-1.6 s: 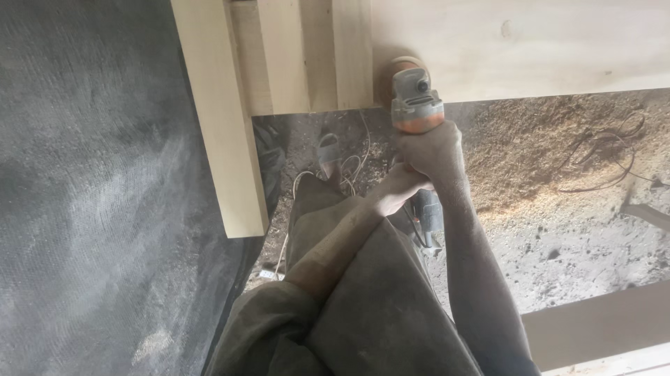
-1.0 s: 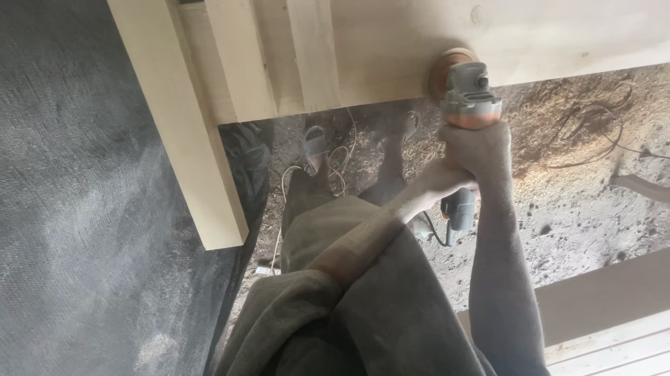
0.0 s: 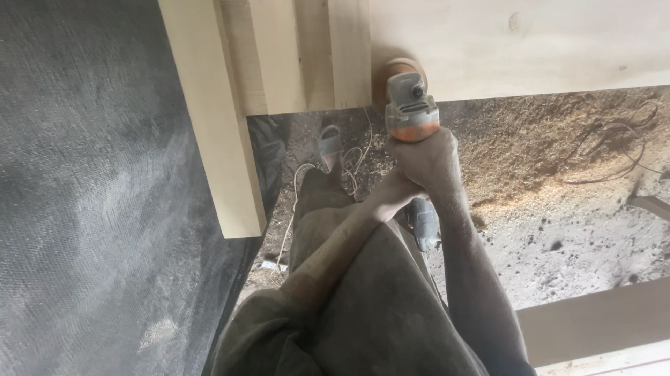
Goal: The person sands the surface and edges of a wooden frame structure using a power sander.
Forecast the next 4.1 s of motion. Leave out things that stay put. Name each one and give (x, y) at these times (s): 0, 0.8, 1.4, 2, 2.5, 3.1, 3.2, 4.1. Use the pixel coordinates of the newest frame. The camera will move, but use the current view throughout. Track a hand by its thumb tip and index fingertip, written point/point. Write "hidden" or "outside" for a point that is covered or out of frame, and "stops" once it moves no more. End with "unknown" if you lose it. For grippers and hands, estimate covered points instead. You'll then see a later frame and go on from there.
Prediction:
orange and gray angle grinder sander: (412, 125) (422, 21) (548, 84) (424, 126) (567, 110) outside outside (559, 55)
left hand: (441, 192)/(441, 177) (444, 114)/(440, 111) (540, 166)/(531, 163) (459, 178)/(457, 161) (591, 173)/(571, 164) outside outside/(645, 171) (590, 124)/(570, 125)
right hand: (394, 145)/(408, 143) (399, 51)/(410, 50) (514, 96)/(528, 86) (412, 138)/(425, 140) (555, 124)/(570, 119) outside (656, 105)/(660, 98) (547, 70)/(552, 74)

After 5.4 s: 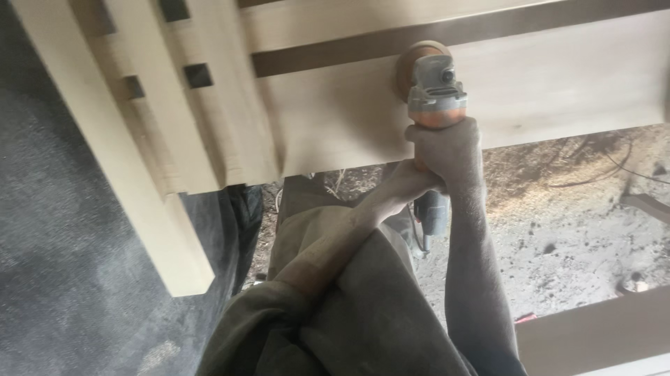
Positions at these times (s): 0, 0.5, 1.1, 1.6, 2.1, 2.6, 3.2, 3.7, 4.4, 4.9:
orange and gray angle grinder sander: (438, 113) (318, 122) (489, 116) (621, 102) (485, 148) (542, 127) (447, 46) (549, 33) (460, 48) (624, 21)
left hand: (450, 189)/(448, 180) (365, 180)/(367, 167) (520, 174)/(510, 165) (622, 177)/(604, 172) (502, 206)/(494, 193) (550, 198)/(540, 191) (479, 120)/(469, 117) (575, 113)/(555, 111) (515, 104)/(501, 95) (655, 98)/(624, 107)
right hand: (414, 132)/(425, 134) (304, 146)/(320, 140) (478, 133)/(487, 135) (599, 120)/(606, 122) (467, 170)/(475, 170) (529, 151)/(535, 151) (437, 71)/(450, 71) (534, 50)/(550, 54) (447, 65)/(462, 61) (605, 35)/(623, 33)

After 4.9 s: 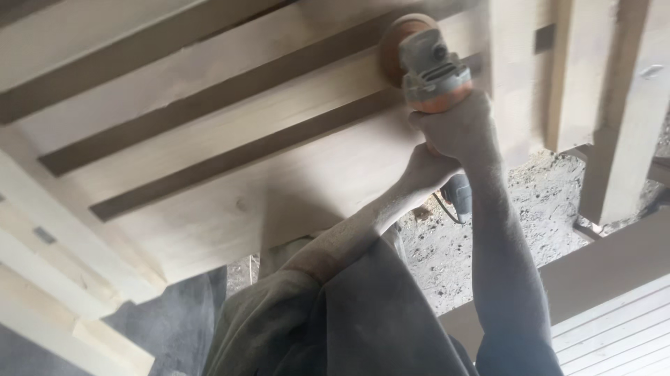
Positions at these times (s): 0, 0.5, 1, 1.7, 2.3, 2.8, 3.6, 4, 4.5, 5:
orange and gray angle grinder sander: (439, 94) (456, 89) (338, 140) (461, 95) (459, 99) (376, 126) (344, 135) (264, 164) (179, 184) (203, 195)
left hand: (476, 162)/(466, 159) (486, 165)/(474, 154) (389, 187)/(385, 175) (481, 177)/(470, 164) (493, 167)/(482, 165) (412, 194)/(410, 176) (385, 204)/(384, 186) (310, 222)/(316, 201) (236, 242)/(248, 225) (247, 253)/(256, 236)
right hand: (415, 118)/(437, 108) (437, 114)/(454, 112) (320, 164)/(343, 160) (426, 123)/(442, 115) (437, 119)/(457, 110) (350, 147)/(368, 140) (312, 165)/(325, 154) (240, 190)/(254, 179) (155, 216)/(173, 205) (174, 222)/(193, 214)

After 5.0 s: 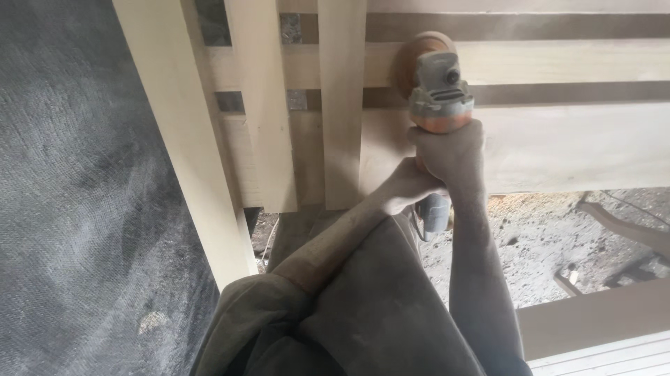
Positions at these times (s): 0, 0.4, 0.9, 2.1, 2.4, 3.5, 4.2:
orange and gray angle grinder sander: (442, 117) (408, 125) (532, 119) (619, 108) (454, 106) (658, 111) (603, 106)
left hand: (458, 189)/(452, 177) (443, 182)/(435, 163) (550, 184)/(533, 174) (617, 184)/(599, 176) (484, 172)/(474, 160) (645, 189)/(627, 180) (609, 175)/(589, 166)
right hand: (415, 133)/(428, 133) (389, 141)/(402, 140) (514, 134)/(524, 133) (601, 122)/(606, 120) (448, 129)/(456, 129) (637, 128)/(643, 127) (591, 120)/(594, 118)

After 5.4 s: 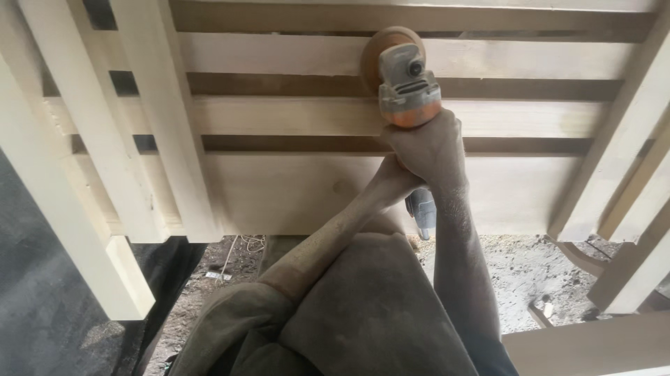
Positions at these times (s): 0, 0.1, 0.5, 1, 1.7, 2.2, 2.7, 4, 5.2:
orange and gray angle grinder sander: (411, 109) (405, 108) (520, 113) (455, 108) (550, 118) (381, 104) (514, 109) (415, 101) (398, 106)
left hand: (444, 183)/(433, 165) (440, 180)/(432, 162) (528, 189)/(516, 180) (468, 183)/(456, 173) (542, 196)/(531, 184) (428, 163)/(415, 143) (508, 188)/(501, 175) (444, 170)/(442, 157) (441, 168)/(431, 148)
right hand: (391, 134)/(404, 133) (387, 133)/(399, 130) (501, 127)/(510, 128) (428, 125)/(440, 123) (519, 128)/(528, 126) (365, 126)/(378, 116) (482, 124)/(494, 120) (387, 122)/(400, 117) (378, 127)/(394, 126)

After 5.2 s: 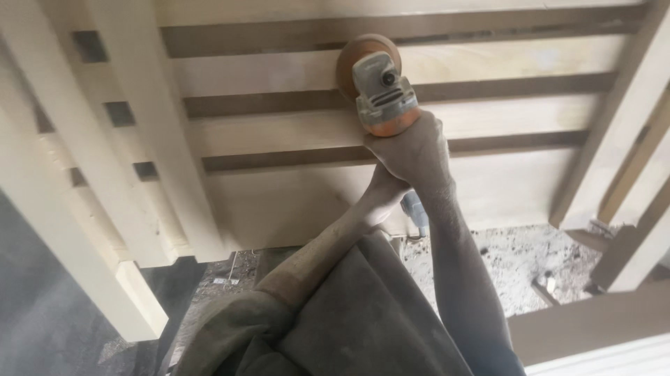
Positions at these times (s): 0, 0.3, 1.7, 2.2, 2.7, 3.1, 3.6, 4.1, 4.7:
orange and gray angle grinder sander: (389, 117) (492, 116) (522, 119) (506, 109) (568, 99) (571, 95) (504, 106) (558, 109) (569, 110)
left hand: (435, 176)/(424, 155) (516, 184)/(503, 177) (554, 179)/(543, 168) (530, 169)/(523, 159) (557, 179)/(549, 174) (563, 184)/(552, 177) (530, 182)/(521, 167) (553, 183)/(543, 166) (572, 183)/(558, 174)
right hand: (371, 140)/(387, 138) (471, 139)/(488, 134) (517, 137)/(529, 131) (503, 129)/(512, 128) (561, 120)/(564, 124) (556, 118)/(563, 123) (496, 125)/(506, 127) (538, 122)/(542, 115) (543, 131)/(554, 125)

